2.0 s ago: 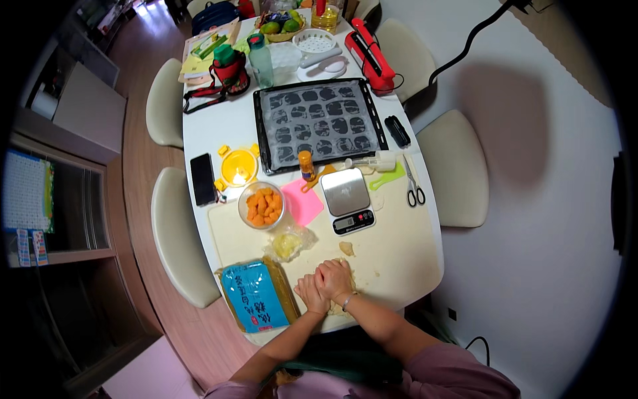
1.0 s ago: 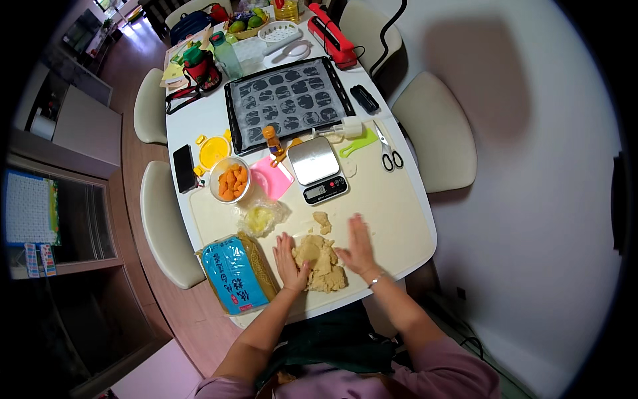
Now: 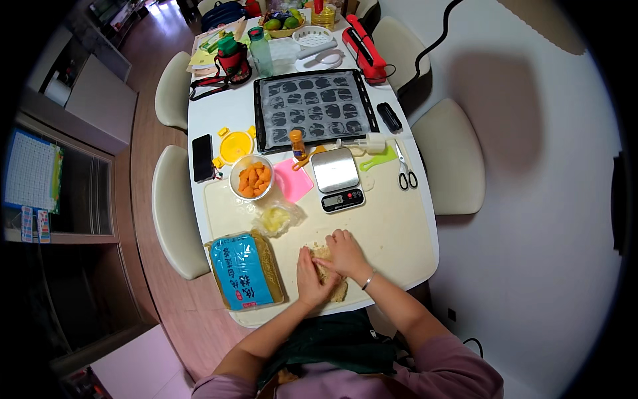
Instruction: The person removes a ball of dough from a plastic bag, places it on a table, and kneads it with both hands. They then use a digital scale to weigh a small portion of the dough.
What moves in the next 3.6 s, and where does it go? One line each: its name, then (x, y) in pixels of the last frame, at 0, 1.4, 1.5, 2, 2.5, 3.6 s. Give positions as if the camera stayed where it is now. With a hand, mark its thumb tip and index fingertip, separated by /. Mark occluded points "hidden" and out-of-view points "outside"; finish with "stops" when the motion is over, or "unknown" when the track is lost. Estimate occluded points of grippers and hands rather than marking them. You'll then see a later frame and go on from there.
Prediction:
large lump of pale dough: (329, 273) (318, 267) (316, 267) (319, 276) (322, 285) (328, 271)
left hand: (331, 270)/(306, 247) (316, 273)/(313, 245) (309, 256)/(318, 244) (324, 254)/(324, 250) (331, 251)/(327, 251) (322, 229)/(324, 239)
right hand: (319, 256)/(332, 243) (318, 277)/(316, 252) (318, 274)/(320, 248) (325, 257)/(325, 249) (329, 249)/(331, 251) (334, 240)/(333, 239)

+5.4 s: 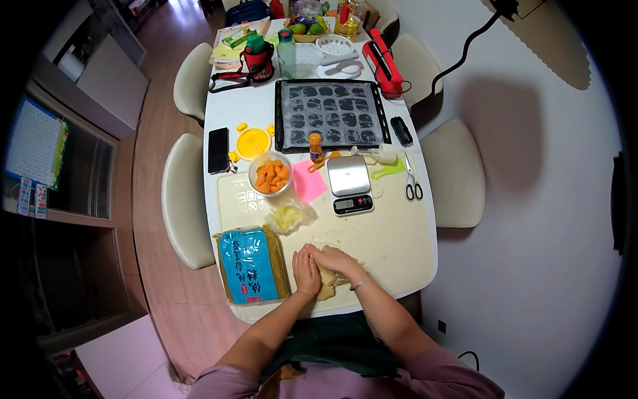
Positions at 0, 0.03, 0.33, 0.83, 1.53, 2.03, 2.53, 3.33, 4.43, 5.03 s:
large lump of pale dough: (330, 278) (329, 279) (329, 282) (325, 274) (338, 267) (326, 275) (325, 266) (318, 265) (314, 275) (336, 279)
left hand: (312, 259)/(308, 245) (313, 260)/(309, 246) (316, 261)/(313, 247) (306, 247)/(307, 243) (334, 257)/(330, 260) (333, 253)/(331, 254) (311, 252)/(304, 238) (307, 242)/(316, 236) (345, 255)/(338, 244) (349, 248)/(342, 248)
right hand: (309, 245)/(318, 260) (308, 245)/(318, 262) (313, 245)/(318, 259) (311, 237)/(317, 247) (353, 250)/(347, 252) (343, 245)/(342, 250) (355, 247)/(357, 259) (323, 256)/(328, 256) (351, 237)/(341, 239) (359, 241)/(345, 240)

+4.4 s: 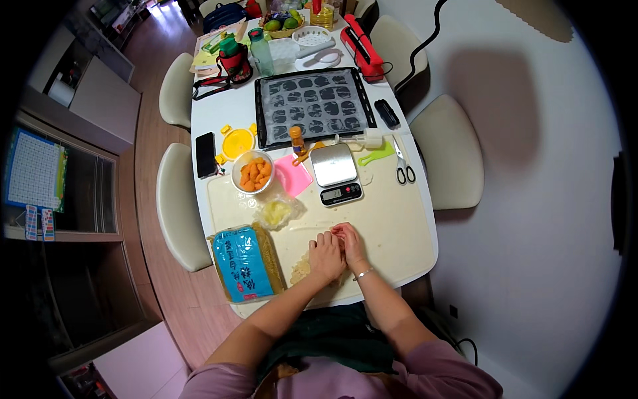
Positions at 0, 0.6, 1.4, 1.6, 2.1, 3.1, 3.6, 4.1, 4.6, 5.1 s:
large lump of pale dough: (310, 268) (332, 270) (324, 279) (308, 272) (318, 269) (326, 257) (315, 244) (304, 247) stops
left hand: (339, 246)/(331, 235) (343, 238)/(337, 238) (314, 270)/(312, 262) (304, 265)/(301, 259) (314, 269)/(316, 260) (312, 252)/(301, 230) (305, 238)/(304, 224) (312, 266)/(284, 246) (311, 257)/(285, 238) (300, 237)/(294, 224)
right hand: (345, 226)/(335, 229) (353, 230)/(339, 230) (310, 256)/(304, 256) (309, 270)/(307, 262) (321, 265)/(325, 266) (360, 255)/(376, 233) (314, 253)/(329, 227) (308, 249)/(312, 222) (304, 229)/(303, 206) (303, 231)/(299, 224)

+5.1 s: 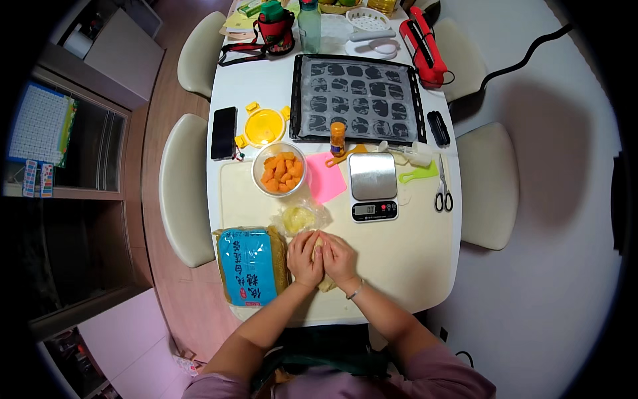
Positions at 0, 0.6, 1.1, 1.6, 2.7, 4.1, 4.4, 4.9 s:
large lump of pale dough: (320, 259) (319, 257) (319, 257) (319, 257) (319, 257) (310, 256) (308, 250) (313, 258)
digital kitchen scale: (374, 186) (374, 186) (374, 186) (369, 198) (372, 210) stops
left hand: (321, 247)/(317, 231) (323, 286)/(297, 260) (340, 297)/(302, 266) (334, 283)/(299, 264) (330, 269)/(300, 252) (331, 261)/(309, 257) (327, 258)/(311, 254) (323, 266)/(308, 266)
right hand: (326, 241)/(322, 232) (333, 291)/(348, 270) (349, 232)/(364, 213) (342, 205)/(354, 169) (413, 220)/(406, 216) (312, 261)/(307, 247) (310, 250)/(306, 243) (320, 258)/(313, 246)

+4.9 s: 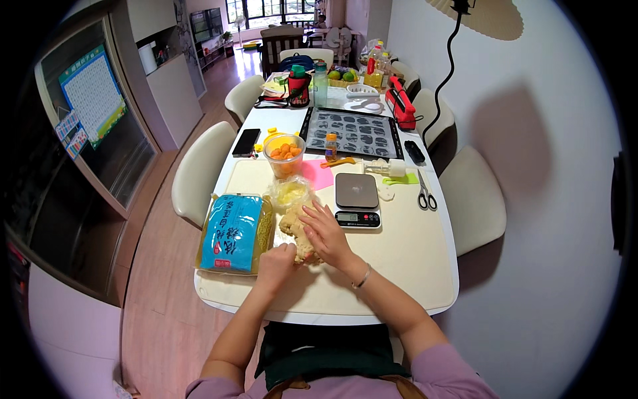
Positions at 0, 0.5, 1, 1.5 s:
small portion of dough: (284, 255) (349, 239) (351, 242) (350, 245)
left hand: (306, 256)/(291, 253) (358, 236)/(350, 236) (355, 230)/(350, 222) (366, 242)/(362, 219)
right hand: (304, 229)/(299, 217) (358, 218)/(337, 216) (347, 225)/(335, 221) (356, 229)/(341, 228)

